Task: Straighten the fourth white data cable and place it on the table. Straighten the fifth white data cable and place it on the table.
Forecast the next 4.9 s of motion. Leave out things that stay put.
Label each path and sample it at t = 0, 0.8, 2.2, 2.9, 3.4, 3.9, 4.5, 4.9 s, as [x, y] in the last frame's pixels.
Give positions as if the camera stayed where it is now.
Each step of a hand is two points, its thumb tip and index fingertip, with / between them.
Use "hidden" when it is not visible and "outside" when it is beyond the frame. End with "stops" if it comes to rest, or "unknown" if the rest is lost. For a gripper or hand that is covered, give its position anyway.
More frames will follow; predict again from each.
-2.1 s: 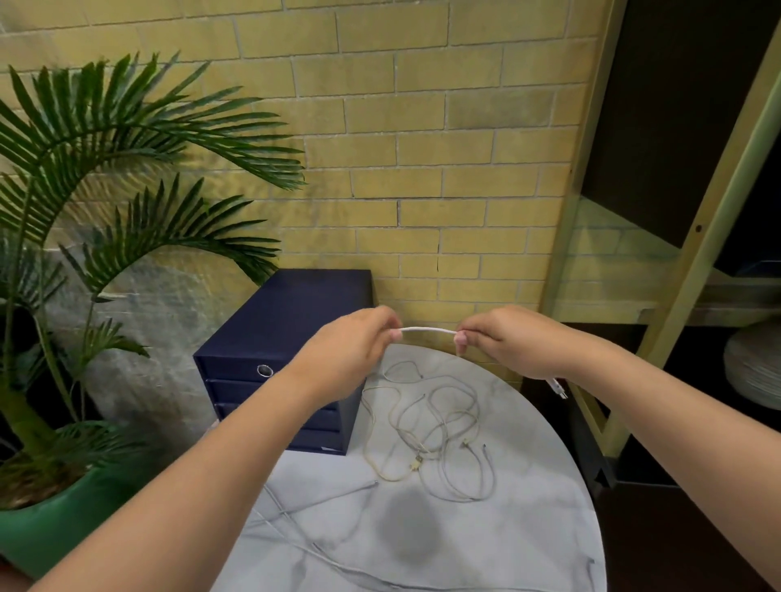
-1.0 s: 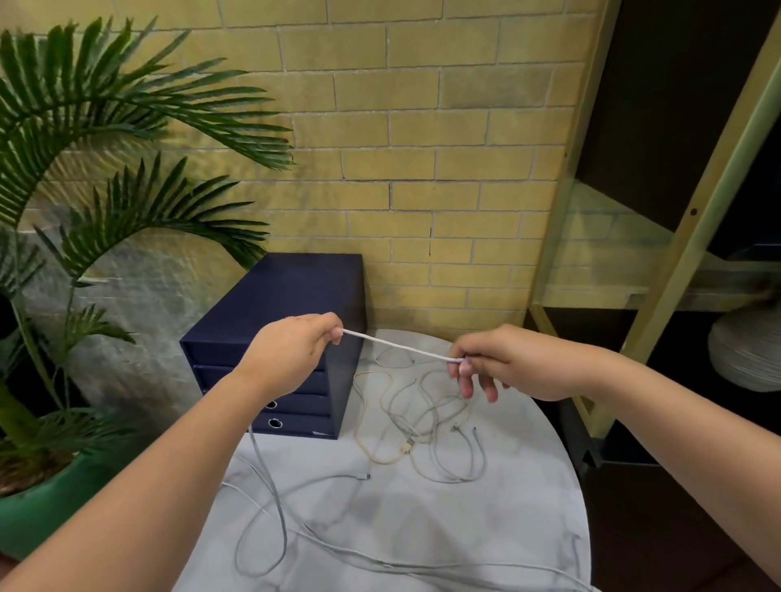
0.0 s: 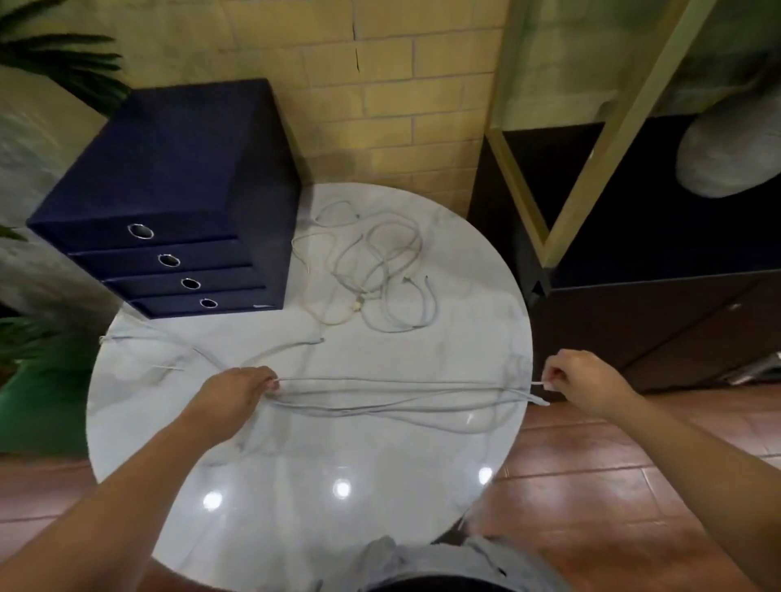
white data cable: [366, 380] [332, 376] [203, 393] [178, 389] [180, 385] [185, 376] [191, 378] [219, 387]
left hand: [264, 381]/[273, 387] [258, 389]/[267, 390] [201, 370]/[188, 376] [125, 339]/[139, 314] [128, 368]/[119, 345] [115, 345]/[123, 304] [128, 351]/[130, 324] [230, 384]/[247, 352]
right hand: [551, 386]/[548, 389] [488, 380]/[479, 369] [341, 416]/[340, 408] [338, 413]/[332, 410] [336, 413]/[330, 407] [338, 416]/[336, 411] [337, 414]/[331, 410] [340, 419]/[344, 402]

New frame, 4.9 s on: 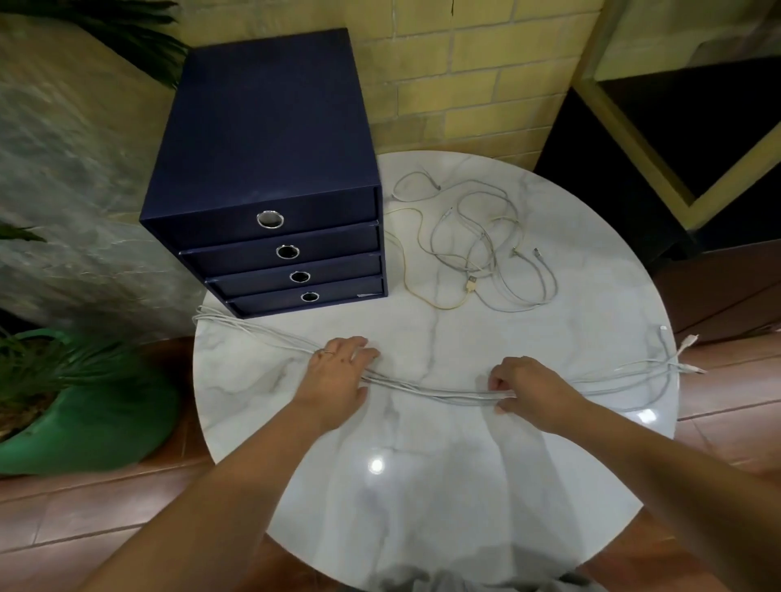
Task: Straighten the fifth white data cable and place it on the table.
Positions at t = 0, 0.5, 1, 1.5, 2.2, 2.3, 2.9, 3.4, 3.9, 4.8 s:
white data cable: [427, 392] [495, 394] [532, 401] stops
white data cable: [484, 237] [484, 237] [484, 237] [504, 247] [566, 132] [568, 98] [598, 164] [511, 73] [496, 84] [501, 62]
bundle of white cables: [433, 395] [471, 402] [543, 402] stops
left hand: [367, 381]/[377, 344] [401, 388]/[391, 379] [450, 359]/[437, 346] [528, 321]/[512, 302] [550, 155]/[562, 178] [567, 80]/[584, 110] [557, 65]/[560, 79] [560, 42]/[568, 99] [515, 14]/[519, 87] outside/[566, 50]
right hand: [495, 408]/[493, 389] [534, 406]/[541, 394] [532, 323]/[530, 298] [551, 284]/[546, 286] [625, 88]/[609, 33] outside [642, 67]/[644, 81] [640, 55]/[637, 93] [638, 48]/[615, 76] [639, 13]/[612, 44]

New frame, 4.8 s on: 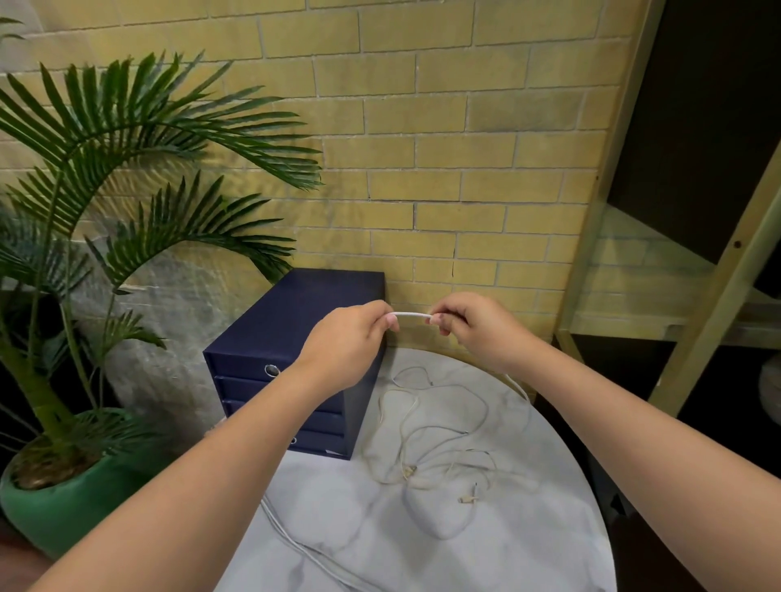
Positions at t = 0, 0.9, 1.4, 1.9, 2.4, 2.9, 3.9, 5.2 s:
white data cable: [417, 315] [429, 321] [430, 324] [430, 317] [445, 321] [415, 334] [435, 281] [440, 303]
left hand: [387, 307]/[392, 323] [360, 342]/[362, 342] [407, 315]/[415, 318] [341, 334]/[345, 355] [350, 360]/[342, 377] [307, 324]/[318, 342] [342, 393]/[347, 395] [358, 391]/[351, 372]
right hand: [434, 314]/[428, 324] [470, 313]/[468, 318] [447, 323]/[436, 324] [484, 299]/[473, 300] [508, 299]/[497, 302] [480, 339]/[468, 342] [475, 271]/[466, 272] [470, 298]/[461, 297]

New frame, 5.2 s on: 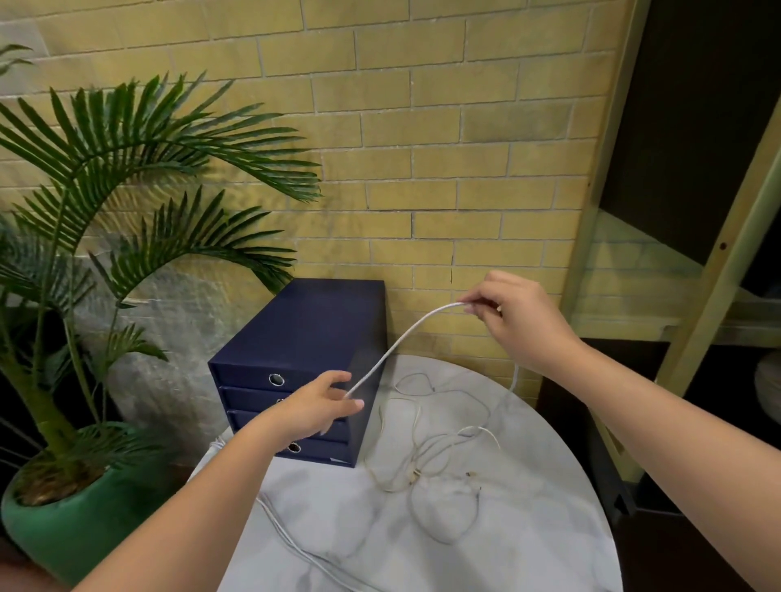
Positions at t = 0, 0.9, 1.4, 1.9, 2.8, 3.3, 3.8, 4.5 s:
white data cable: [439, 309] [439, 296] [427, 291] [437, 306] [422, 279] [414, 276] [413, 261] [417, 283]
left hand: [362, 397]/[354, 379] [362, 377]/[344, 391] [393, 288]/[401, 303] [363, 256]/[377, 274] [395, 287]/[400, 303] [357, 244]/[378, 264] [347, 264]/[360, 283] [370, 264]/[377, 283]
right hand: [469, 303]/[460, 303] [473, 283]/[464, 279] [454, 299]/[445, 295] [465, 336]/[463, 339] [436, 285]/[432, 282] [450, 310]/[442, 313] [473, 276]/[468, 283] [452, 299]/[449, 308]

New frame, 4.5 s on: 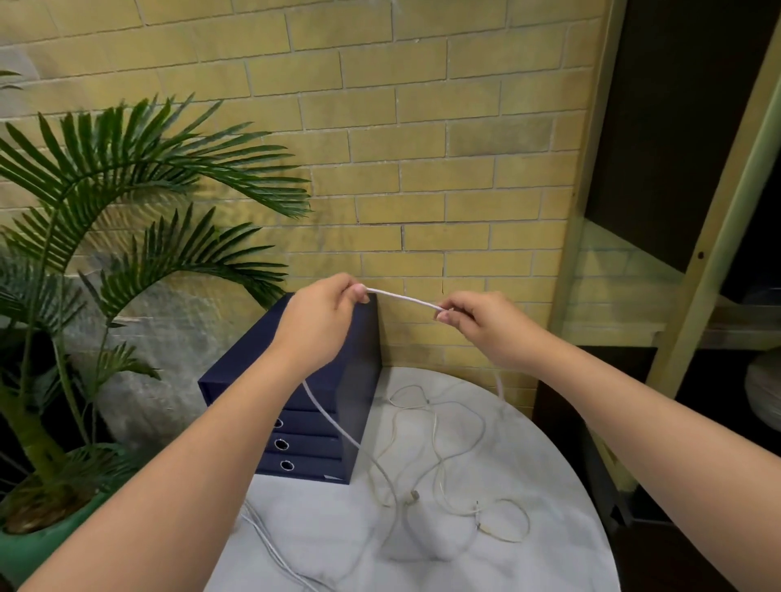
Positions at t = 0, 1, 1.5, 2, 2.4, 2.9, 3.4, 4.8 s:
white data cable: [403, 298] [405, 292] [416, 328] [423, 314] [422, 317] [426, 314] [431, 327] [446, 347]
left hand: [355, 280]/[363, 298] [386, 326]/[376, 338] [370, 338]/[376, 349] [411, 317]/[404, 342] [388, 324]/[381, 352] [415, 312]/[409, 337] [389, 324]/[389, 346] [425, 342]/[411, 371]
right hand: [438, 312]/[435, 321] [447, 319]/[443, 324] [470, 304]/[463, 307] [437, 306]/[438, 309] [475, 296]/[482, 309] [439, 315]/[447, 326] [489, 326]/[496, 332] [480, 338]/[473, 347]

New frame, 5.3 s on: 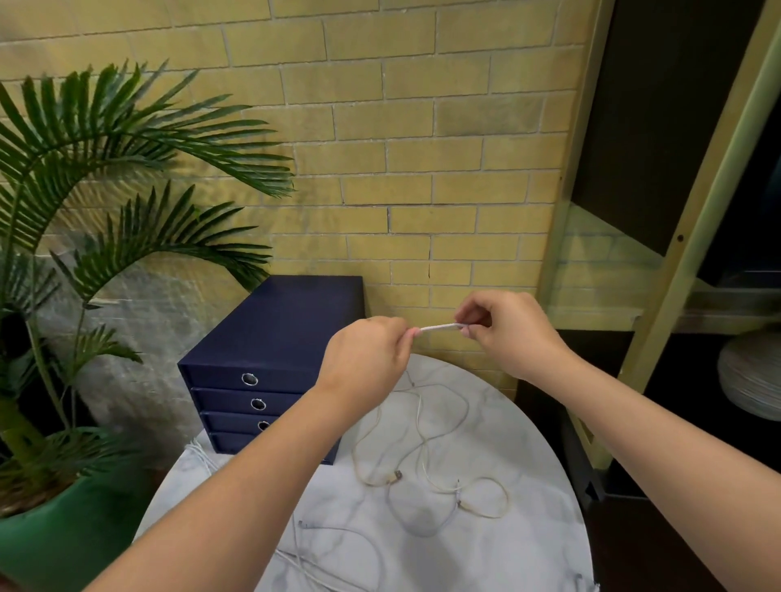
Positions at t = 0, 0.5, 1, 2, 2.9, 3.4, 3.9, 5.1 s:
white data cable: [315, 574] [315, 574] [315, 574] [315, 574] [315, 574] [315, 574] [315, 574] [232, 496]
white data cable: [433, 327] [433, 347] [414, 483] [394, 591] [326, 551] [301, 521] [306, 523] [311, 555]
bundle of white cables: [317, 579] [317, 579] [317, 579] [317, 579] [317, 579] [317, 579] [317, 579] [230, 499]
left hand: [414, 323]/[399, 348] [407, 334]/[390, 359] [320, 441]/[313, 448] [331, 533]/[333, 537] [262, 496]/[269, 488] [193, 407]/[191, 411] [176, 433]/[181, 426] [255, 517]/[266, 515]
right hand: [465, 328]/[454, 322] [469, 352]/[460, 340] [584, 553]/[579, 537] outside/[520, 577] outside outside outside outside

